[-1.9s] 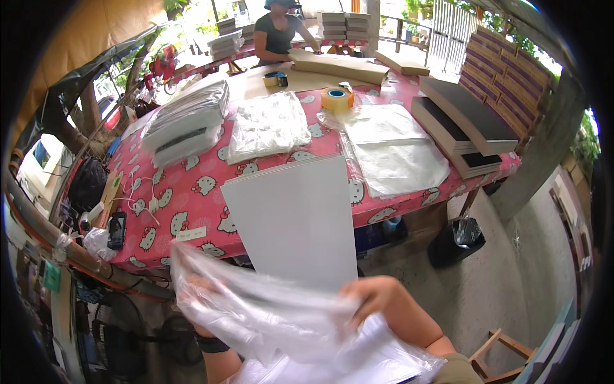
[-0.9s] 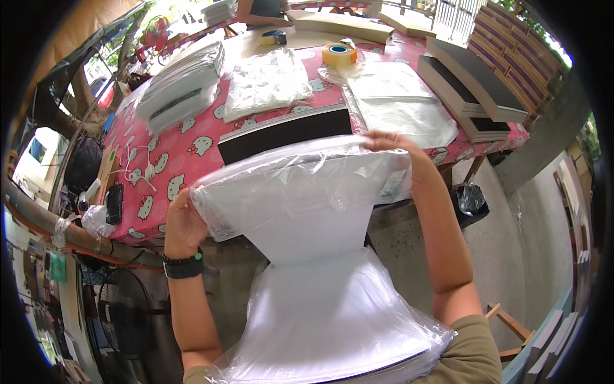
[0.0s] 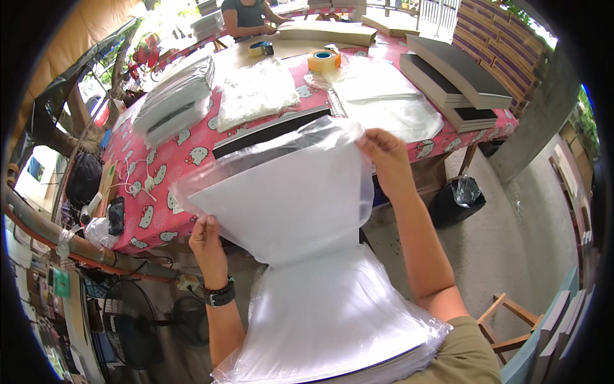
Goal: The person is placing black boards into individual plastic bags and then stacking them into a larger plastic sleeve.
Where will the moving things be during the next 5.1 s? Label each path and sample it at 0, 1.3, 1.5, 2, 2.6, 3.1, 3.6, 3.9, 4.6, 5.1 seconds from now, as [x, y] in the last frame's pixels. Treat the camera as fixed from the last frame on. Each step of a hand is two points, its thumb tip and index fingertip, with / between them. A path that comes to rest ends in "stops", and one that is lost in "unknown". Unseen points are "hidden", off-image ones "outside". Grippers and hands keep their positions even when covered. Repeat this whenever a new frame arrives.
black and white board: [293, 200] [316, 280] [316, 267] [333, 303] [341, 287] [340, 301] stops
clear plastic bag: [283, 182] [321, 280] [321, 267] [339, 303] [340, 288] [345, 299] [340, 301] stops
clear plastic bag: hidden hidden hidden hidden hidden [389, 107] [389, 109] [388, 107] [325, 232] [293, 218]
left hand: [212, 220]/[216, 216] [272, 273]/[270, 267] [271, 272]/[270, 268] [262, 277]/[267, 273] [256, 304]/[286, 293] [275, 273]/[273, 269] [271, 271]/[271, 269] [272, 272]/[271, 268] [293, 213]/[292, 201] [260, 206]/[273, 204]
right hand: [358, 142]/[357, 139] [362, 243]/[361, 240] [362, 241]/[358, 235] [365, 253]/[354, 250] [393, 314]/[346, 317] [360, 206]/[362, 205] [380, 130]/[380, 132] [387, 126]/[386, 126] [300, 192]/[304, 199] [302, 202]/[306, 210]

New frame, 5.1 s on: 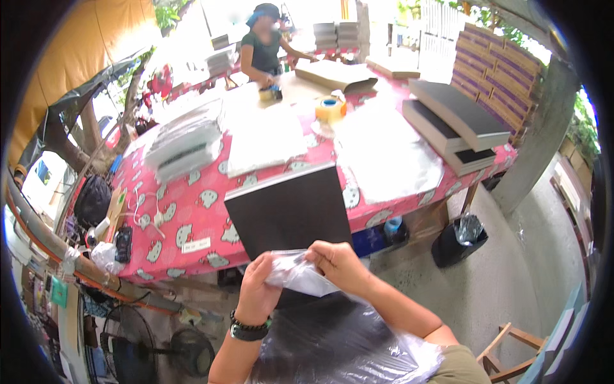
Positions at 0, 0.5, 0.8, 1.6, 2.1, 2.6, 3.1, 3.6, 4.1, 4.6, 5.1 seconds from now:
black and white board: [291, 213] [291, 213] [291, 213] [291, 213] [291, 213] [291, 213] [298, 248] [291, 259] [295, 252] [327, 362] [322, 352]
clear plastic bag: [299, 274] [325, 292] [334, 290] [319, 297] [306, 271] [294, 283] [284, 206] [276, 249] [287, 256] [323, 363] [321, 354]
left hand: [268, 258]/[280, 257] [303, 302]/[292, 269] [254, 304]/[267, 290] [185, 281]/[213, 265] [197, 307]/[215, 299] [183, 315]/[193, 295] [219, 211]/[207, 190] [207, 250]/[220, 248] [262, 296]/[260, 297] [262, 328]/[265, 329] [255, 321]/[264, 308]
right hand: [307, 255]/[310, 262] [300, 266]/[302, 274] [305, 310]/[311, 307] [363, 330]/[336, 329] [368, 281]/[334, 262] [373, 289]/[359, 307] [341, 182]/[337, 162] [358, 211]/[350, 208] [366, 273]/[363, 271] [375, 302]/[371, 301] [369, 310]/[354, 303]

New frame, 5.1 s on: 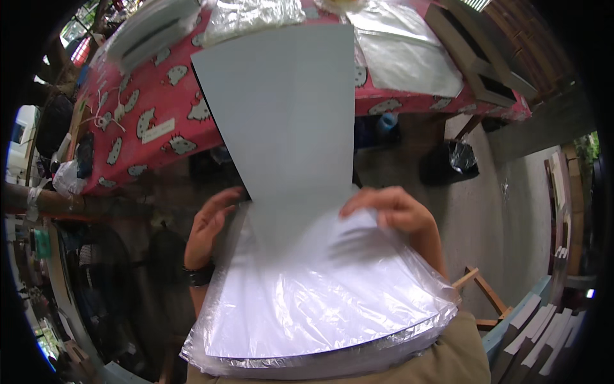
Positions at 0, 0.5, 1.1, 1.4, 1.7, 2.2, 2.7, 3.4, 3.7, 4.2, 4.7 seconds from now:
clear plastic bag: hidden [404, 50] [405, 44] [403, 45] [405, 25] [333, 166] [286, 179] [272, 237] [250, 210] [292, 214] [283, 118]
left hand: [225, 222]/[235, 204] [248, 208]/[245, 212] [247, 203]/[242, 213] [246, 205]/[243, 212] [233, 200]/[223, 194] [293, 148]/[288, 134] [253, 132]/[266, 142] [213, 227]/[236, 207] [171, 233]/[191, 226] [144, 209]/[170, 194] [154, 131]/[157, 99]
right hand: [369, 217]/[350, 204] [360, 177]/[363, 178] [395, 69]/[396, 73] [393, 72]/[391, 71] [456, 63]/[453, 55] [303, 120]/[290, 113] [290, 141]/[290, 149] [294, 226]/[296, 218] [417, 210]/[390, 205] [384, 194]/[358, 176] [375, 87]/[362, 74]

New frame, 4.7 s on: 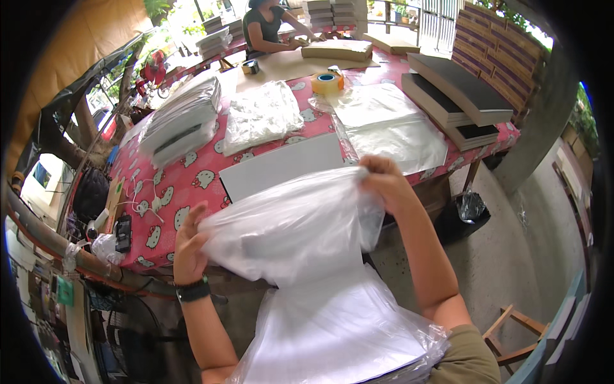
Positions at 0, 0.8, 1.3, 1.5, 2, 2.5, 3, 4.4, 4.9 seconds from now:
black and white board: [293, 197] [294, 220] [279, 238] [282, 238] [299, 273] [340, 328] stops
clear plastic bag: [293, 223] [252, 192] [239, 228] [212, 238] [267, 269] [342, 330] stops
clear plastic bag: hidden hidden hidden hidden hidden hidden [387, 130] [374, 172] [325, 262]
left hand: [200, 230]/[199, 204] [234, 264]/[239, 257] [192, 222]/[194, 213] [223, 243]/[224, 238] [266, 295]/[266, 290] [270, 294]/[272, 292] [272, 294]/[271, 290] [232, 264]/[215, 240] [296, 230]/[295, 233]
right hand: [356, 187]/[346, 178] [366, 221]/[359, 221] [368, 219]/[368, 218] [366, 225]/[367, 224] [380, 261]/[376, 258] [373, 272]/[367, 267] [362, 252]/[366, 244] [358, 197]/[356, 199] [305, 241]/[304, 229]

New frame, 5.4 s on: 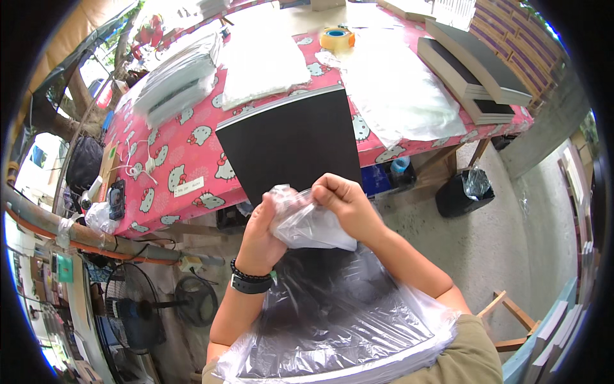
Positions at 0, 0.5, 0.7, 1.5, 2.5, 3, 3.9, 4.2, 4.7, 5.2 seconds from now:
black and white board: [292, 154] [292, 154] [292, 154] [292, 154] [298, 175] [299, 178] [298, 189] [315, 255] [331, 292] [335, 303]
clear plastic bag: [309, 223] [314, 239] [271, 280] [340, 224] [284, 141] [289, 153] [297, 189] [311, 255] [332, 294] [335, 306]
left hand: [260, 195]/[288, 193] [316, 249]/[308, 206] [233, 246]/[255, 248] [193, 257]/[240, 226] [221, 158]/[209, 136] [211, 179]/[204, 157] [246, 231]/[247, 231] [246, 277]/[246, 272] [265, 254]/[269, 252] [266, 265]/[270, 266]
right hand: [321, 188]/[317, 195] [294, 204]/[297, 199] [330, 289]/[326, 283] [425, 173]/[391, 163] [347, 121]/[349, 85] [374, 142]/[366, 104] [371, 200]/[371, 198] [391, 231]/[389, 225] [367, 226]/[364, 222] [374, 223]/[369, 220]

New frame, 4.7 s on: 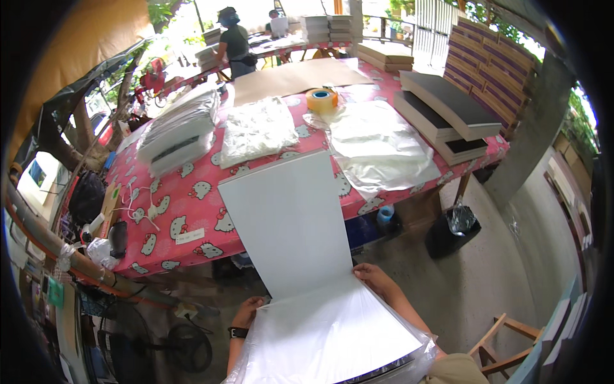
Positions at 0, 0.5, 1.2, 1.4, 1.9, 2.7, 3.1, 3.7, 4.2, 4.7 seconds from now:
clear plastic bag: [379, 146] [379, 146] [379, 146] [379, 146] [378, 142] [380, 144] [377, 146] [380, 144] [356, 197] [291, 263]
left hand: [261, 302]/[265, 300] [262, 310]/[266, 312] [260, 304]/[265, 309] [255, 301]/[261, 307] [262, 297]/[261, 302] [261, 298]/[260, 301] [261, 301]/[260, 303] [257, 309]/[256, 309] [227, 274]/[227, 241] [280, 253]/[284, 254]
right hand: [355, 273]/[353, 270] [361, 269]/[357, 267] [357, 258]/[358, 254] [372, 204]/[374, 201] [344, 164]/[347, 145] [370, 170]/[371, 170] [397, 153]/[394, 154] [374, 172]/[381, 167] [301, 281]/[291, 271] [291, 245]/[298, 245]

